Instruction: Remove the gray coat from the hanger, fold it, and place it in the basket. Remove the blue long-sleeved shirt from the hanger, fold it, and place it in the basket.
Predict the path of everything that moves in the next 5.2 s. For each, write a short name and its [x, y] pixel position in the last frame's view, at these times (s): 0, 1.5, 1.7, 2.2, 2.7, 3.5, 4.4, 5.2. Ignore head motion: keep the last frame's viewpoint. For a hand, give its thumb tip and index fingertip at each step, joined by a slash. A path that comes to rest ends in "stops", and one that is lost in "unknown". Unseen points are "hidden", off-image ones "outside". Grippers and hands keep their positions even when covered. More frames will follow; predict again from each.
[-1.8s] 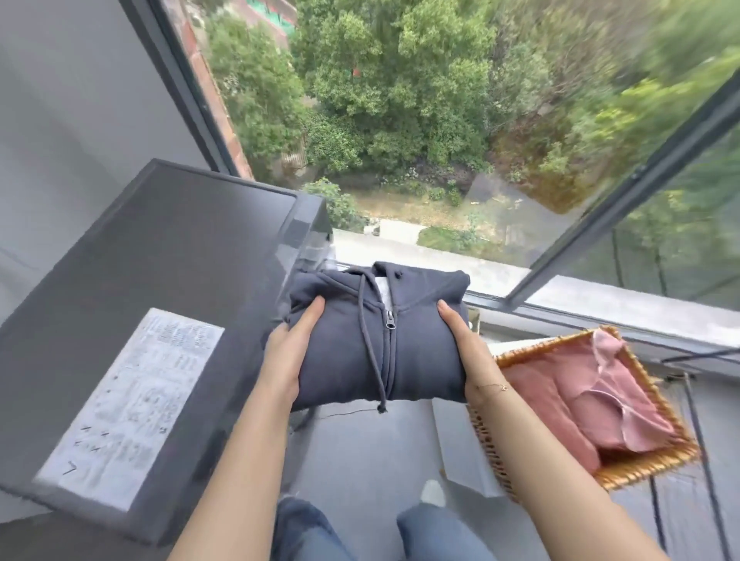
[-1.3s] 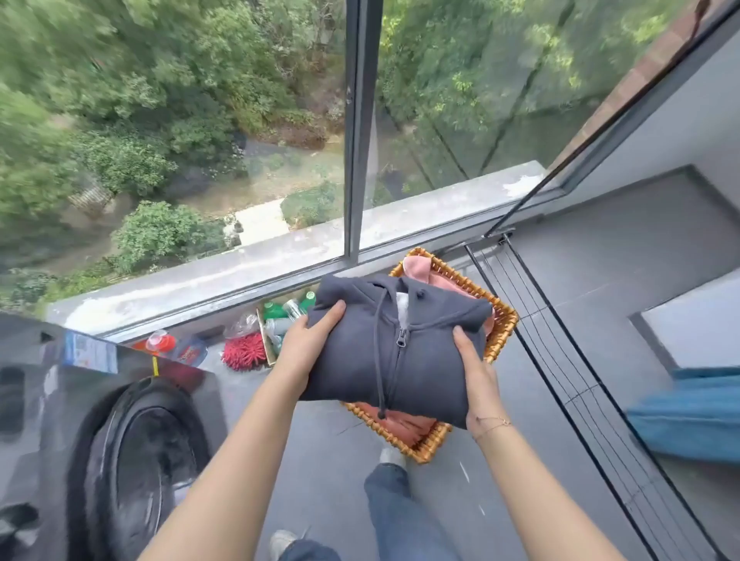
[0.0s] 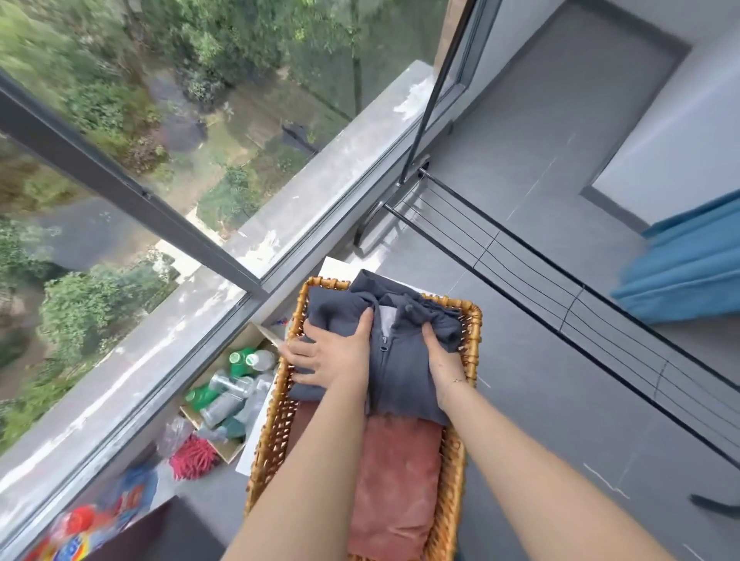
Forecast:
gray zip-up hooded coat: [382, 347] [382, 360] [395, 367] stops
left hand: [370, 307]/[308, 325] [374, 357]/[342, 312] [369, 375]/[352, 343] outside unknown
right hand: [423, 314]/[436, 344] [430, 361]/[417, 335] [461, 370]/[437, 354] outside unknown

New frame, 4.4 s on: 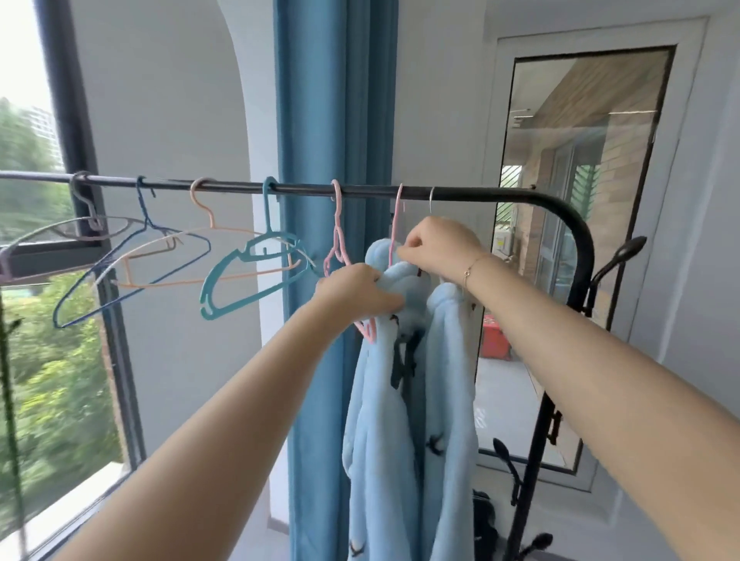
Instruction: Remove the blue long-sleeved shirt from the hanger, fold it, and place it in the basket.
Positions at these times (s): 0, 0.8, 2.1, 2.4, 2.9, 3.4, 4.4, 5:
light blue patterned fleece shirt: [379, 428] [355, 462] [284, 560] outside outside hidden hidden hidden
pink plastic hanger: [394, 237] [359, 275] [407, 290] [381, 296] [381, 296] hidden hidden hidden
left hand: [402, 304]/[375, 304] [321, 380]/[322, 360] [284, 431]/[288, 386] [273, 472]/[282, 421] outside unknown
right hand: [408, 249]/[425, 264] [351, 266]/[371, 278] [415, 265]/[406, 253] [410, 391]/[404, 346] outside unknown

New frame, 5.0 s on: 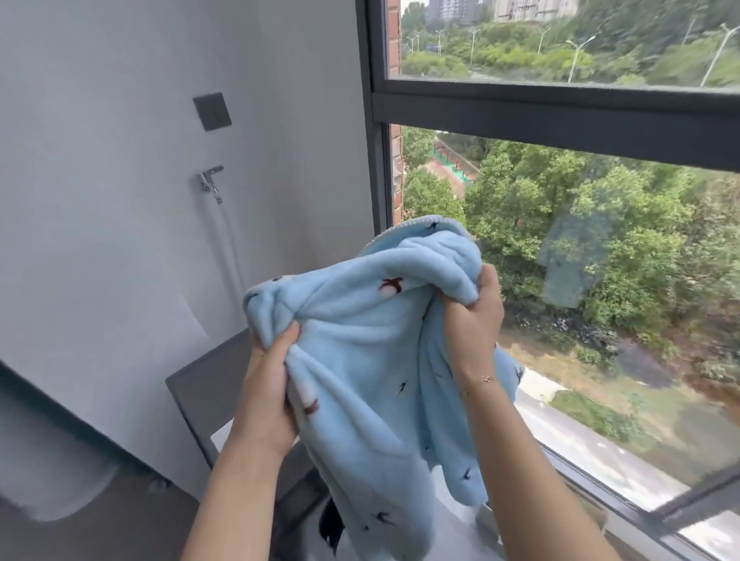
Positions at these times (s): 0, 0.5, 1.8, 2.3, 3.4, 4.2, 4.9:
light blue patterned fleece shirt: [376, 376] [253, 279] [270, 333] [272, 331] [264, 306] [298, 352] [287, 367]
left hand: [305, 320]/[305, 295] [188, 264]/[176, 257] [176, 391]/[190, 414] [166, 367]/[173, 369] [168, 355]/[184, 339] [206, 419]/[205, 434] [265, 413]/[255, 395]
right hand: [451, 293]/[454, 272] [248, 185]/[246, 175] [309, 346]/[309, 350] [307, 317]/[313, 329] [347, 240]/[351, 227] [406, 357]/[411, 356] [319, 381]/[326, 364]

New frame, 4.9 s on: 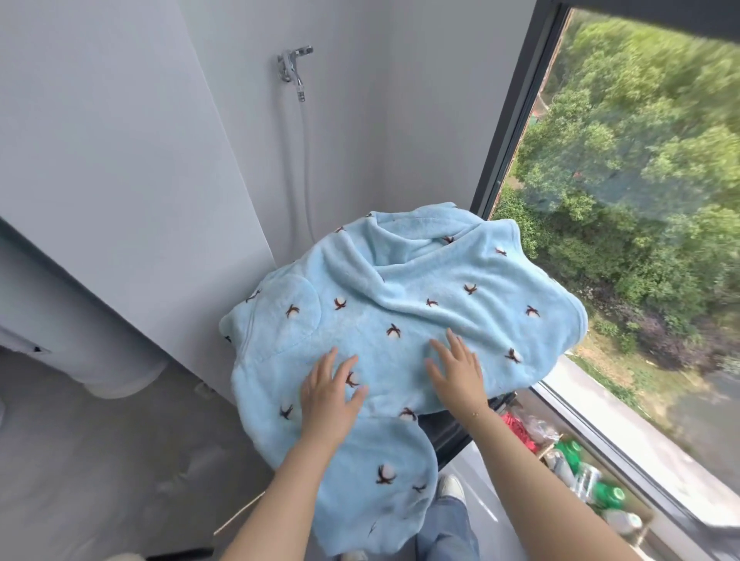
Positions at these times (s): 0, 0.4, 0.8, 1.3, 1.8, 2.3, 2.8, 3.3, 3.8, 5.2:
light blue patterned fleece shirt: [393, 335] [390, 343] [400, 337] [408, 309] [412, 266] [405, 272] [416, 270] [410, 293] [428, 268] [403, 298]
left hand: [368, 388]/[351, 360] [372, 434]/[363, 386] [360, 280]/[365, 277] [398, 226]/[383, 206] [322, 144]/[321, 148] [296, 156]/[294, 156] [262, 166]/[255, 166] [279, 193]/[274, 197] [264, 187]/[256, 186] [379, 256]/[366, 256]
right hand: [428, 358]/[433, 337] [427, 390]/[440, 364] [456, 291]/[450, 290] [464, 233]/[456, 216] [461, 206]/[451, 203] [454, 219]/[464, 221] [519, 161]/[529, 146] [469, 246]/[488, 256] [554, 144]/[548, 153] [420, 239]/[418, 224]

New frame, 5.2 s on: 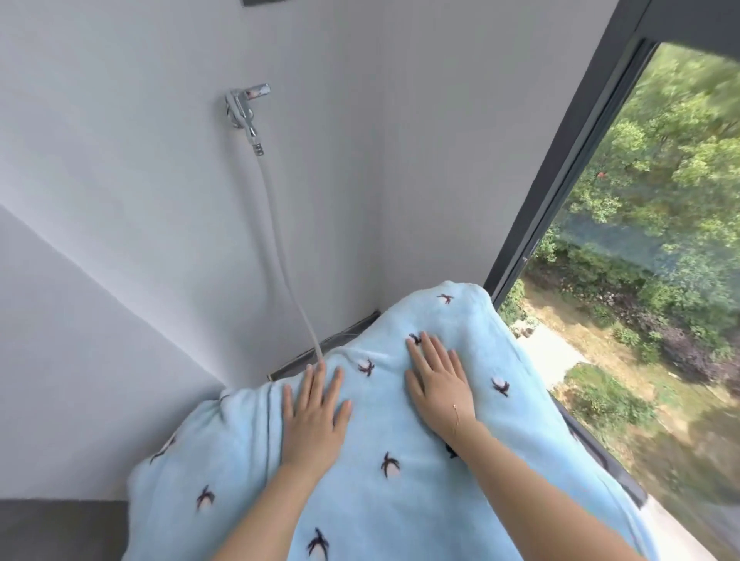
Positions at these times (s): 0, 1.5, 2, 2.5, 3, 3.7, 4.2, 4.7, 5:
light blue patterned fleece shirt: [382, 463] [323, 457] [319, 454] [322, 460] [342, 454] [361, 448] [404, 455] stops
left hand: [349, 394]/[337, 375] [382, 396]/[421, 404] [472, 453]/[448, 425] [496, 448]/[487, 435] [593, 465]/[588, 421] [516, 529]/[512, 461] [506, 355]/[524, 355] [511, 347]/[519, 359] [530, 352]/[533, 326]
right hand: [410, 367]/[410, 335] [459, 508]/[431, 491] [500, 384]/[485, 403] [481, 385]/[488, 410] [551, 386]/[551, 377] [587, 497]/[600, 488] [549, 441]/[565, 437] [572, 442]/[563, 429] [584, 429]/[591, 418]

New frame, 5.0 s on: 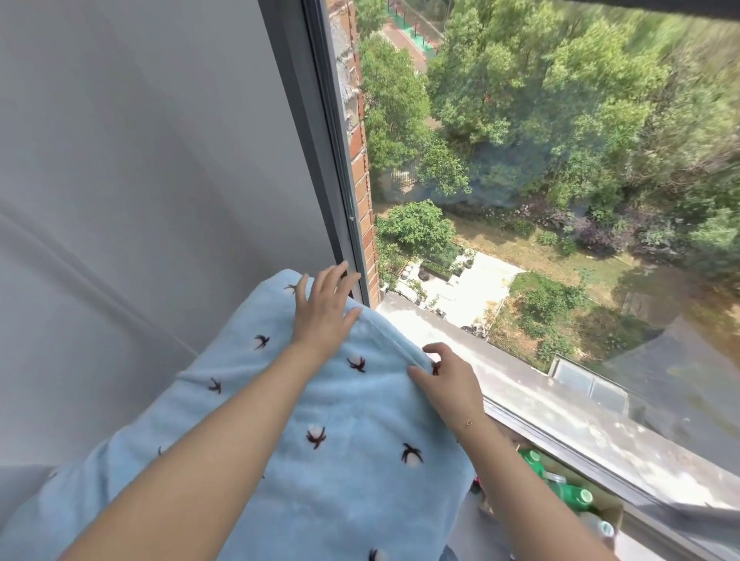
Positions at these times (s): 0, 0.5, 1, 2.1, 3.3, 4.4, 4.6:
light blue patterned fleece shirt: [306, 445] [277, 450] [277, 450] [275, 489] [269, 456] [260, 439] [268, 434]
left hand: [357, 310]/[355, 283] [340, 374]/[338, 342] outside outside outside outside outside
right hand: [413, 366]/[421, 352] [416, 421]/[406, 412] outside outside [432, 486]/[420, 516] [373, 432]/[394, 428] [396, 394]/[423, 385]

